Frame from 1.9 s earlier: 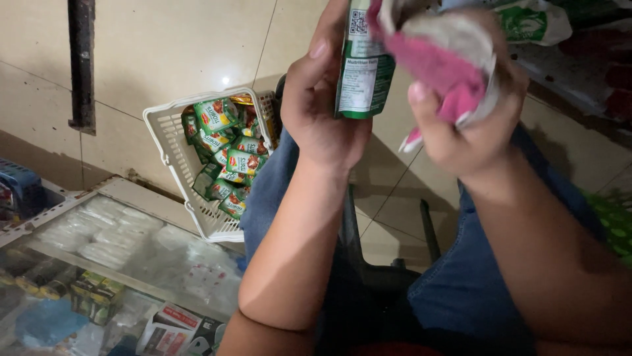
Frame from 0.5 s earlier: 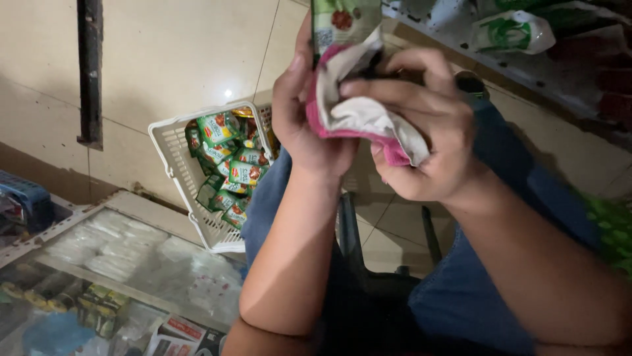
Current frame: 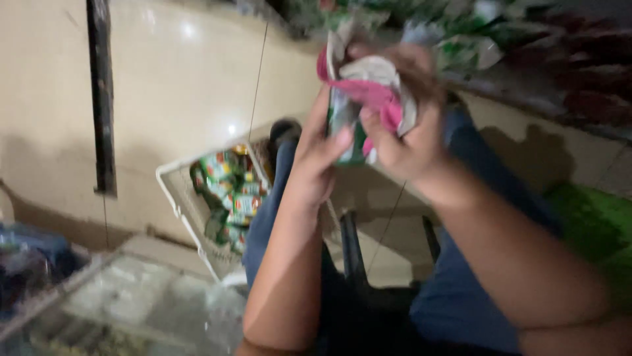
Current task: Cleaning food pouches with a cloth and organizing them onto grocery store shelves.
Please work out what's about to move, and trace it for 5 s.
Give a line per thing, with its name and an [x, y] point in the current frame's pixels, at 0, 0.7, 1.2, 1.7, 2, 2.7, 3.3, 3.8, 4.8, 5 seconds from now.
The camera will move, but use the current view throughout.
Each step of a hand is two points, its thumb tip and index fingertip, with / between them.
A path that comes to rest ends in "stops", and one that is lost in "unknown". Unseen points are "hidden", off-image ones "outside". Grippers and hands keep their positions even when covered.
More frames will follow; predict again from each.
pink and white cloth: [367, 87] [389, 111] [380, 85] [341, 121] [335, 116] [310, 150] [357, 84] [331, 165] [321, 160] [333, 125]
green pineapple tidbits pouch: [348, 119] [354, 100] [360, 93] [295, 98] [310, 100] [314, 90] [322, 102] [312, 103] [334, 86] [345, 64]
left hand: [348, 137]/[345, 78] [330, 101]/[318, 72] [384, 125]/[350, 66] [276, 111]/[297, 84] [286, 107]/[311, 84] [270, 109]/[308, 83] [271, 108]/[313, 70] [258, 122]/[293, 92] [279, 114]/[335, 92] [277, 105]/[326, 82]
right hand: [360, 112]/[351, 74] [405, 56]/[377, 65] [401, 65]/[364, 62] [337, 150]/[327, 128] [335, 141]/[326, 111] [326, 181]/[307, 156] [348, 99]/[350, 75] [337, 188]/[324, 168] [327, 197]/[308, 170] [341, 162]/[322, 132]

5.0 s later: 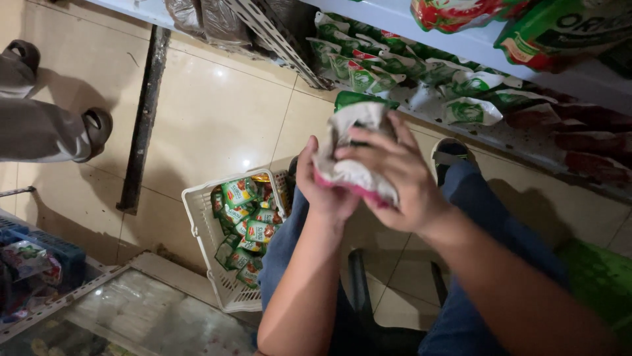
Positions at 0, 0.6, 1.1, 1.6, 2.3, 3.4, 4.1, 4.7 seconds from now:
pink and white cloth: [354, 158] [401, 139] [412, 136] [415, 138] [413, 139] [357, 181] [354, 139] [356, 161]
green pineapple tidbits pouch: [365, 109] [356, 133] [369, 132] [370, 132] [368, 133] [369, 145] outside outside
left hand: [305, 138]/[348, 122] [332, 148]/[340, 111] [350, 134]/[344, 106] [352, 131]/[366, 128] [343, 124]/[361, 130] [317, 120]/[334, 129] [312, 110]/[338, 101] [319, 135]/[343, 122]
right hand: [359, 190]/[344, 163] [390, 127]/[383, 122] [377, 136]/[382, 111] [380, 135]/[384, 119] [376, 137]/[380, 125] [385, 171]/[395, 139] outside outside

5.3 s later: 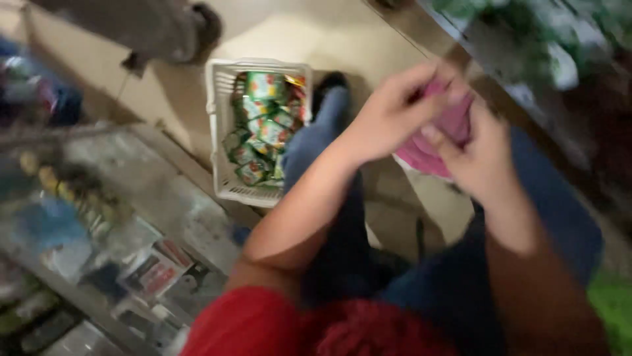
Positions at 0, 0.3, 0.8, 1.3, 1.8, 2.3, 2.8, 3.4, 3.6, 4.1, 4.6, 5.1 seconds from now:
pink and white cloth: [439, 129] [420, 145] [393, 154] [398, 143] [462, 95] [520, 60] [539, 64] [540, 74] [540, 76] [528, 81] [520, 83] [536, 79]
green pineapple tidbits pouch: [265, 86] [265, 86] [287, 87] [292, 90] hidden hidden [590, 61] [552, 60] [556, 60] [551, 58] [536, 60] [547, 64]
left hand: [449, 99]/[460, 94] [312, 106]/[315, 107] [305, 113]/[305, 102] [283, 115]/[281, 111] [410, 124]/[400, 97] [511, 157]/[531, 68] [513, 117]/[539, 52] [489, 119]/[525, 62] [497, 106]/[524, 58] [492, 104]/[515, 65] [487, 100]/[511, 69] [482, 123]/[509, 58]
right hand: [430, 133]/[446, 104] [429, 162]/[430, 131] [407, 175]/[400, 142] [411, 161]/[405, 129] [453, 95]/[467, 83] [562, 88]/[537, 81] [530, 103]/[542, 86] [497, 113]/[533, 77] [507, 99]/[521, 74] [508, 94]/[534, 79] [504, 105]/[518, 84] [517, 104]/[533, 81]

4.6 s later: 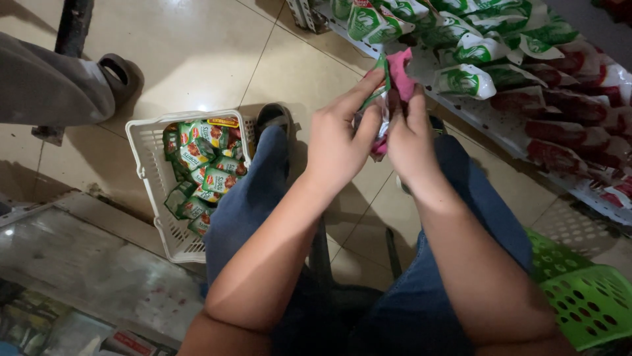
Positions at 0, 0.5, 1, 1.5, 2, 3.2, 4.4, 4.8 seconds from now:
pink and white cloth: [399, 79] [411, 73] [401, 73] [385, 103] [391, 98] [404, 80] [369, 128] [381, 121]
green pineapple tidbits pouch: [377, 97] [388, 97] [380, 101] [352, 105] [362, 138] [373, 136] [349, 95] [380, 89]
left hand: [373, 107]/[383, 75] [375, 130]/[377, 66] [382, 144]/[397, 66] [344, 86]/[343, 53] [343, 93]/[370, 79] [359, 96]/[388, 73] [360, 120]/[345, 59] [378, 131]/[380, 60]
right hand: [392, 102]/[399, 79] [403, 99]/[409, 74] [387, 94]/[398, 78] [373, 149]/[381, 116] [398, 92]/[405, 101] [414, 93]/[404, 93] [369, 136]/[368, 109] [393, 114]/[399, 77]

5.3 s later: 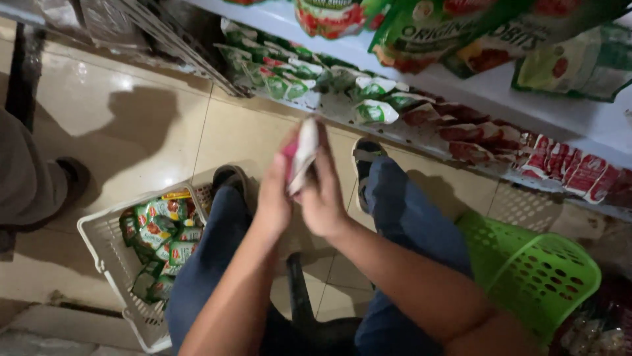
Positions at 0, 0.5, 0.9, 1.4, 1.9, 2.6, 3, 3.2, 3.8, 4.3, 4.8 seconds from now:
pink and white cloth: [301, 155] [285, 153] [284, 157] [296, 134] [329, 139] [286, 198] [294, 178] [299, 170] [295, 170] [276, 199] [280, 190]
green pineapple tidbits pouch: [281, 165] [283, 184] [285, 198] [296, 188] [296, 152] [264, 154] [275, 143] [281, 146] [283, 158] [296, 136] [282, 143]
left hand: [280, 152]/[300, 124] [257, 165]/[296, 167] [250, 158]/[291, 147] [300, 167]/[282, 127] [285, 160]/[270, 130] [251, 156]/[254, 122] [257, 145]/[276, 126] [256, 145]/[276, 133] [263, 145]/[282, 149] [254, 155]/[265, 158] [256, 148]/[269, 150]
right hand: [303, 165]/[308, 138] [283, 161]/[300, 117] [287, 159]/[304, 119] [292, 156]/[303, 123] [326, 130]/[298, 117] [285, 227]/[276, 183] [304, 206]/[291, 176] [292, 179]/[289, 184] [298, 189]/[289, 156] [268, 212]/[263, 188] [278, 214]/[271, 182]

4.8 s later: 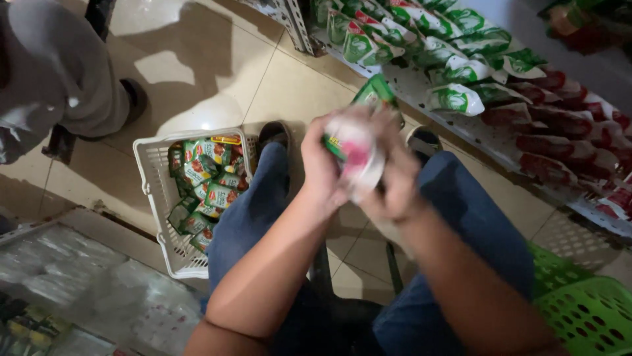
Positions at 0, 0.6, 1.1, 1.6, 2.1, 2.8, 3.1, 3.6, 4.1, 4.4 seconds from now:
pink and white cloth: [357, 156] [375, 127] [403, 134] [380, 162] [394, 173] [389, 171] [397, 185] [397, 186] [412, 141] [379, 106]
green pineapple tidbits pouch: [367, 107] [355, 105] [369, 135] [351, 132] [358, 143] [358, 133] [363, 152] [362, 152] [365, 114] [425, 133]
left hand: [339, 106]/[350, 111] [325, 94]/[337, 64] [399, 164]/[364, 115] [363, 152]/[341, 121] [367, 160]/[359, 128] [366, 154]/[360, 113] [365, 173]/[364, 139] [367, 168]/[362, 137] [376, 138]/[367, 106] [439, 188]/[426, 129]
right hand: [350, 180]/[350, 145] [357, 149]/[370, 123] [392, 144]/[394, 120] [376, 153]/[360, 124] [390, 151]/[378, 150] [375, 147]/[378, 134] [368, 153]/[368, 154] [375, 157]/[366, 156] [460, 89]/[420, 82] [468, 110]/[436, 89]

